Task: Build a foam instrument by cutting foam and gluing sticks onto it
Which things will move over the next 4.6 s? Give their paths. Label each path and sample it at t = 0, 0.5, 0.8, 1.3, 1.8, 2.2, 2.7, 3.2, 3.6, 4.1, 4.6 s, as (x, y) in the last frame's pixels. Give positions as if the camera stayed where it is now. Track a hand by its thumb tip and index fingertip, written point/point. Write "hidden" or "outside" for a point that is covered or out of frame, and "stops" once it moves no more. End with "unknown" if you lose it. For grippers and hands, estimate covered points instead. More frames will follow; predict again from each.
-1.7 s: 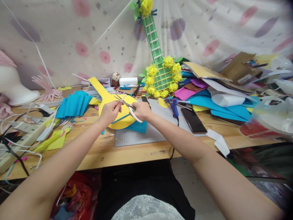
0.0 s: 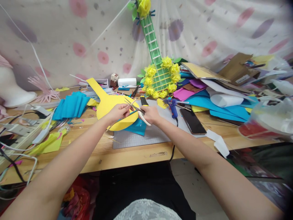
white-handled scissors: (138, 111) (149, 109) (154, 108) (154, 108) (154, 108) (154, 108) (154, 108) (154, 108) (154, 108) (154, 108) (146, 108)
pale pink stick: (130, 106) (124, 101) (128, 104) (126, 108) (118, 110) (100, 106) (108, 103) (116, 97) (115, 104) (117, 106) (120, 110)
left hand: (134, 107)/(134, 112) (121, 102)/(123, 106) (126, 105)/(127, 110) (134, 112)/(128, 114) (132, 113)/(123, 115) (128, 111)/(121, 110) (120, 102)/(115, 104) (117, 98)/(113, 102) (117, 104)/(114, 108) (116, 107)/(120, 107) (120, 110)/(122, 109)
right hand: (138, 114)/(141, 114) (149, 112)/(155, 108) (139, 97)/(142, 103) (124, 100)/(133, 110) (123, 102)/(131, 111) (123, 106)/(124, 111) (124, 101)/(128, 102) (122, 96)/(125, 99) (138, 98)/(139, 100) (150, 101)/(151, 99) (148, 106)/(151, 105)

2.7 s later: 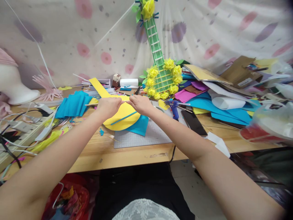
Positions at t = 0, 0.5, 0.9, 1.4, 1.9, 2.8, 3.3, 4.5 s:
white-handled scissors: (157, 108) (157, 108) (157, 108) (157, 108) (148, 109) (151, 104) (131, 107) (153, 108)
pale pink stick: (110, 103) (118, 97) (117, 104) (119, 106) (122, 110) (122, 106) (118, 104) (118, 108)
left hand: (123, 102)/(118, 104) (119, 99)/(115, 102) (119, 104)/(116, 108) (118, 106)/(122, 107) (121, 110)/(123, 109) (124, 107)/(125, 107) (121, 105)/(124, 105) (128, 106)/(129, 105)
right hand: (127, 102)/(130, 102) (124, 96)/(127, 99) (140, 99)/(140, 100) (152, 102)/(153, 100) (150, 107)/(153, 105) (151, 109)/(153, 106) (130, 118)/(134, 110) (153, 109)/(157, 109)

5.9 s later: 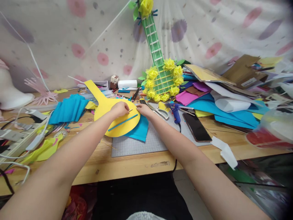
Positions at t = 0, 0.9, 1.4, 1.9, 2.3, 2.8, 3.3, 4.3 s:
yellow foam guitar cutout: (109, 108) (106, 110) (104, 106) (104, 121) stops
pale pink stick: (128, 111) (119, 116) (118, 111) (120, 118) (130, 115) (134, 118) (129, 116) (127, 117)
left hand: (128, 113)/(128, 111) (126, 106)/(123, 102) (124, 98)/(121, 96) (122, 107)/(119, 106) (127, 105)/(124, 104) (134, 114)/(133, 107) (131, 114)/(131, 109) (129, 114)/(128, 109)
right hand: (136, 109)/(134, 108) (131, 100)/(127, 100) (129, 96)/(125, 96) (126, 98)/(125, 99) (134, 109)/(139, 110) (135, 110)/(139, 111) (135, 110)/(138, 112) (132, 108)/(135, 109)

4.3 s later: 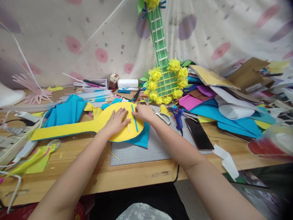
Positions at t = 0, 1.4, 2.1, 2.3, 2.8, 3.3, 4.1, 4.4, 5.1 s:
pale pink stick: hidden hidden hidden hidden (93, 104) (116, 108) (122, 120) stops
left hand: (130, 119)/(129, 112) (98, 102)/(98, 100) (110, 102)/(108, 102) (103, 98)/(101, 98) (82, 118)/(84, 116) (117, 124)/(117, 123) (106, 122)/(107, 122) (110, 116)/(111, 116) (118, 98)/(119, 106)
right hand: (133, 112)/(136, 113) (153, 105)/(155, 116) (153, 106)/(156, 116) (152, 106)/(155, 116) (152, 103)/(152, 114) (115, 108)/(118, 113) (120, 118)/(122, 116) (120, 113)/(125, 114) (156, 107)/(156, 114)

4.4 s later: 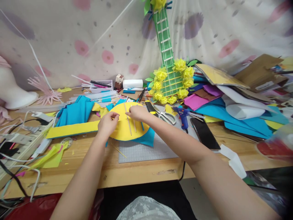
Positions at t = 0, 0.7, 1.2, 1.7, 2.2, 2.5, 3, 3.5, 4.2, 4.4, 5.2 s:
white-handled scissors: (164, 116) (164, 116) (164, 116) (164, 116) (164, 116) (164, 116) (164, 116) (164, 115) (162, 106) (147, 111) (135, 116)
pale pink stick: (128, 120) (128, 120) (128, 120) (128, 120) (128, 120) (128, 120) (128, 119) (117, 122) (126, 111) (126, 108) (122, 112)
left hand: (117, 116)/(118, 116) (125, 98)/(125, 106) (125, 98)/(124, 106) (125, 97)/(124, 106) (124, 97)/(123, 106) (125, 97)/(124, 106) (125, 97)/(124, 106) (127, 108)/(124, 108) (127, 112)/(126, 114) (127, 112)/(127, 114) (124, 113)/(124, 113)
right hand: (127, 113)/(131, 114) (161, 107)/(161, 113) (160, 110)/(161, 116) (159, 110)/(161, 117) (159, 110)/(160, 117) (159, 111)/(159, 117) (159, 111)/(159, 117) (162, 117)/(166, 113) (157, 110)/(162, 107) (142, 118)/(147, 111) (131, 125)/(137, 117)

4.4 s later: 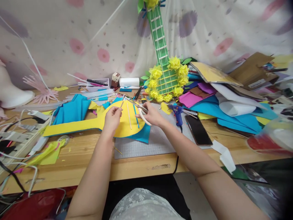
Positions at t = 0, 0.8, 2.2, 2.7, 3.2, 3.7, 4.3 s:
white-handled scissors: (139, 109) (128, 113) (126, 114) (128, 110) (135, 112) (134, 103) (137, 100)
pale pink stick: (121, 106) (116, 110) (117, 108) (120, 105) (128, 107) (125, 97) (130, 93)
left hand: (122, 110)/(122, 112) (118, 111)/(118, 111) (117, 111)/(119, 115) (121, 108)/(122, 113) (127, 109)/(129, 110) (126, 100)/(127, 102) (130, 94)/(130, 101)
right hand: (136, 115)/(142, 109) (126, 123)/(132, 115) (126, 119)/(130, 117) (128, 115)/(131, 111) (135, 116)/(137, 114) (134, 108)/(138, 108) (135, 104)/(138, 103)

